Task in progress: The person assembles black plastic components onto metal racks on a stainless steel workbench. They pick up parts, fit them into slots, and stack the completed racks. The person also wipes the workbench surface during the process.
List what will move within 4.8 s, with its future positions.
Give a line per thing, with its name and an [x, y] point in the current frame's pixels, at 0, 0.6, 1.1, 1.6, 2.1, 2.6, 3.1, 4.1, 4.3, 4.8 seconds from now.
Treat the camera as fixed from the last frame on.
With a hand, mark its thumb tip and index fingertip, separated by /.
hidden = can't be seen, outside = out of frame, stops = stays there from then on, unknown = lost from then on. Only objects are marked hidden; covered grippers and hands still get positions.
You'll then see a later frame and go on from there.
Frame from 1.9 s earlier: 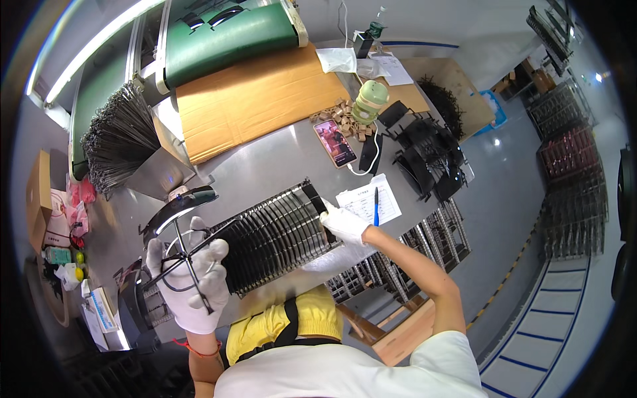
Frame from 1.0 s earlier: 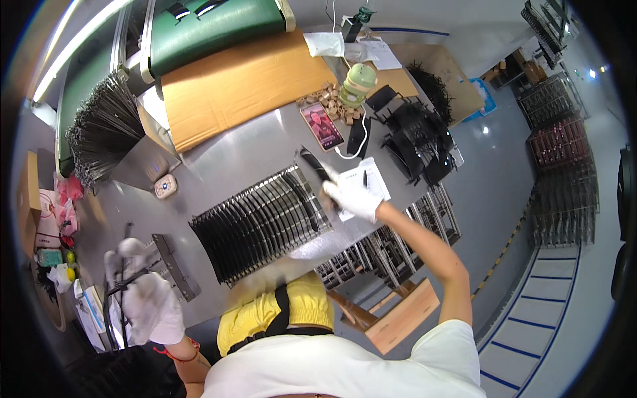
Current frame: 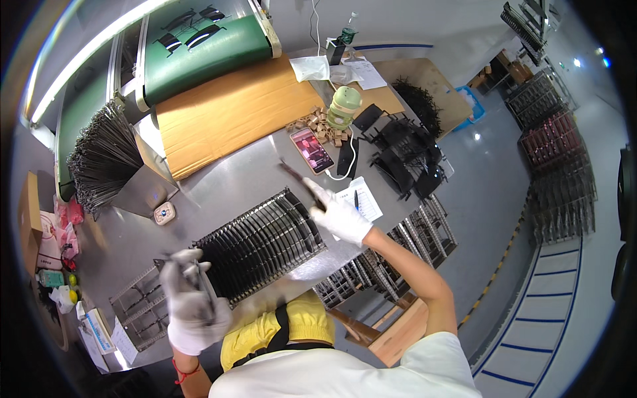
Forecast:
metal rack full of black lenses: [259, 247] [259, 247] [259, 247] [259, 247] [259, 247] [261, 247] [264, 249] [236, 297] [237, 290] [244, 276]
black shield lens: [302, 185] [304, 215] hidden hidden hidden hidden hidden hidden hidden hidden
thin metal rod: hidden hidden hidden hidden [83, 192] [73, 197] [154, 358] [199, 353] [213, 330] [225, 316]
left hand: [226, 297]/[212, 294] [179, 273]/[173, 272] [101, 186]/[89, 172] [92, 190]/[89, 187] [80, 197]/[79, 193] [53, 207]/[54, 200] [124, 379]/[124, 373] [192, 359]/[191, 355] [198, 341]/[200, 336] [203, 326]/[213, 321]
right hand: [314, 213]/[308, 202] [298, 230]/[307, 205] [410, 128]/[399, 133] [275, 208]/[267, 187] [270, 215]/[262, 192] [332, 255]/[323, 229] [322, 241]/[324, 229] [239, 310]/[216, 305] [239, 310]/[213, 304] [234, 312]/[210, 307]

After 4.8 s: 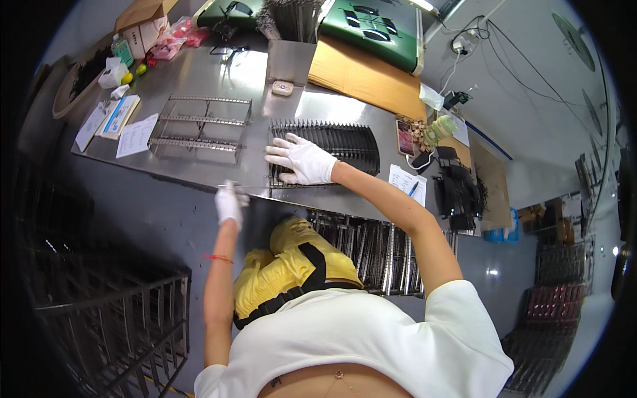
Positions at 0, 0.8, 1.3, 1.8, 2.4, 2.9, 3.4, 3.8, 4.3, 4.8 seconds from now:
metal rack full of black lenses: [324, 153] [324, 156] [322, 158] [326, 148] [328, 157] [342, 170] [349, 171] [347, 170] [348, 172] [337, 188]
thin metal rod: [254, 188] [305, 185] [317, 185] hidden hidden hidden hidden hidden hidden hidden
thin metal rod: hidden hidden hidden hidden [252, 24] [271, 2] [297, 92] [291, 96] [313, 123] [345, 153]
left hand: [228, 178]/[239, 183] [271, 196]/[251, 184] [271, 188]/[261, 196] [258, 164]/[255, 162] [253, 25]/[248, 20] outside [279, 68]/[284, 74] [277, 82]/[283, 87] [310, 111]/[311, 119] [309, 121]/[308, 128]
right hand: [283, 176]/[270, 156] [351, 158]/[346, 137] [385, 167]/[386, 151] [359, 190]/[368, 195] [348, 210]/[357, 216] [359, 221]/[368, 229] [413, 210]/[413, 203] [349, 113]/[351, 110] [344, 114]/[346, 114] [411, 145]/[409, 151]

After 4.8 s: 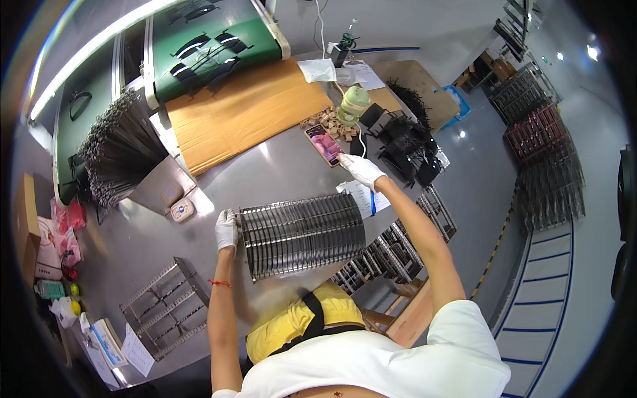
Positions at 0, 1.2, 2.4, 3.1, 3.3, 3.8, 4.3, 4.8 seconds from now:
metal rack full of black lenses: [302, 236] [290, 250] [303, 242] [293, 235] [293, 235] [262, 236] [231, 261] [282, 307]
small brown cardboard tag: hidden [300, 121] [353, 176] [374, 254] [371, 273] [286, 271] [259, 279] [263, 306]
left hand: [229, 208]/[234, 215] [223, 218]/[225, 222] [242, 222]/[240, 215] [292, 289]/[303, 284] [300, 268]/[311, 256] [256, 245]/[266, 258] [252, 262]/[259, 259] [279, 336]/[274, 328]
right hand: [339, 158]/[339, 158] [302, 122]/[298, 121] [356, 182]/[347, 179] [377, 249]/[371, 254] [373, 262]/[368, 262] [297, 275]/[289, 261] [257, 281]/[252, 259] [392, 312]/[334, 288]

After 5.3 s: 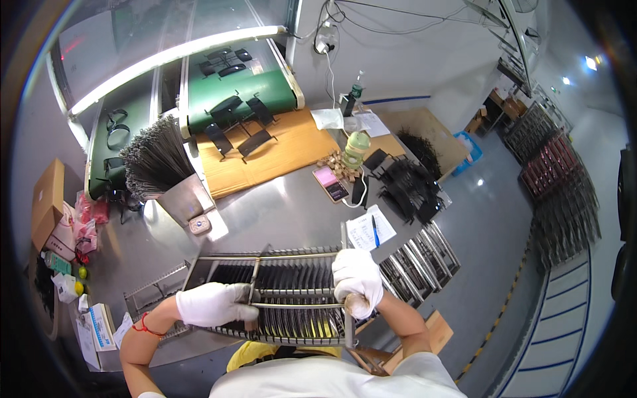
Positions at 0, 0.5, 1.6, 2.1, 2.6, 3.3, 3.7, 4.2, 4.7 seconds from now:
metal rack full of black lenses: [274, 297] [304, 141] outside hidden hidden hidden hidden hidden hidden
small brown cardboard tag: [251, 324] [270, 124] hidden hidden hidden hidden hidden hidden hidden
left hand: [255, 316]/[254, 304] [232, 270]/[231, 252] [136, 264]/[134, 253] [122, 170]/[126, 147] [389, 388]/[397, 384] [458, 397]/[474, 390] outside/[389, 397] [391, 394]/outside outside
right hand: [336, 298]/[348, 294] [387, 163]/[391, 170] unknown

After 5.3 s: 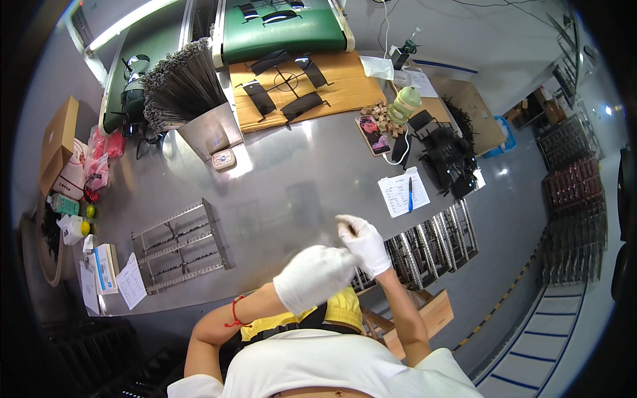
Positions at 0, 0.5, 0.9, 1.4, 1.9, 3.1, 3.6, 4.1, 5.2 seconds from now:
black branched plastic sprue: hidden hidden hidden [110, 98] [122, 103] [46, 243] [51, 254] [84, 264] [54, 248]
curved black visor lens: hidden hidden hidden hidden [133, 103] [145, 223] [155, 224] [137, 227] [137, 227]
curved black visor lens: hidden hidden hidden hidden [128, 95] [87, 279] [88, 281] [140, 244] [141, 222]
left hand: [353, 278]/[352, 272] [353, 287]/[342, 283] [335, 263]/[330, 259] [212, 243]/[212, 231] [179, 283]/[179, 278] [88, 273]/[100, 259] [88, 266]/[101, 260] [133, 268]/[141, 276] [103, 260]/[106, 266]
right hand: [342, 225]/[341, 220] [320, 200]/[329, 177] [302, 189]/[279, 191] [200, 178]/[191, 183] [127, 115]/[133, 101] [141, 222]/[143, 229] [151, 221]/[158, 220] [128, 230]/[134, 231] [145, 136]/[151, 133]

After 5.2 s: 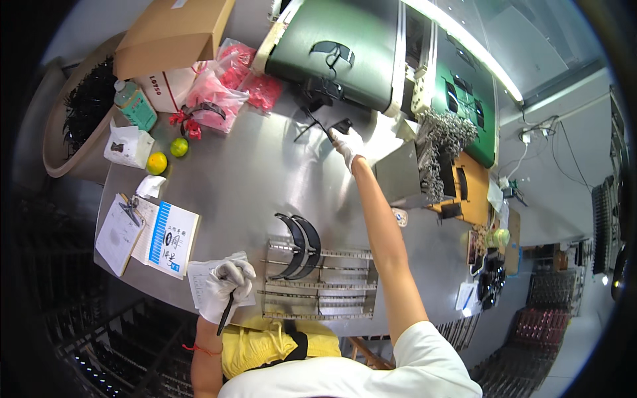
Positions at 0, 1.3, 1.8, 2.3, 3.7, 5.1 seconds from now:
black branched plastic sprue: [227, 306] [287, 357] [308, 380] [358, 355] [352, 346] [401, 368]
black branched plastic sprue: [331, 70] [225, 256] [270, 283] [263, 302] [270, 302] [267, 328]
black branched plastic sprue: [315, 123] [315, 123] [315, 123] [315, 123] [291, 245] [289, 286]
curved black visor lens: [323, 88] [338, 252] [339, 257] stops
curved black visor lens: [333, 49] [259, 271] [341, 302] [354, 256] [379, 281] [379, 281]
curved black visor lens: [340, 127] [340, 127] [340, 127] [340, 127] [373, 294] [356, 253]
curved black visor lens: [315, 103] [315, 103] [315, 103] [315, 103] [269, 200] [371, 236]
left hand: [238, 275]/[238, 284] [238, 291]/[243, 273] [284, 307]/[289, 301] [299, 300]/[301, 283] [317, 274]/[316, 256] [324, 306]/[330, 289]
right hand: [332, 129]/[339, 131] [333, 243]/[332, 241] [343, 243]/[338, 244] [349, 240]/[352, 235] [386, 262]/[386, 253] [385, 240]/[387, 236]

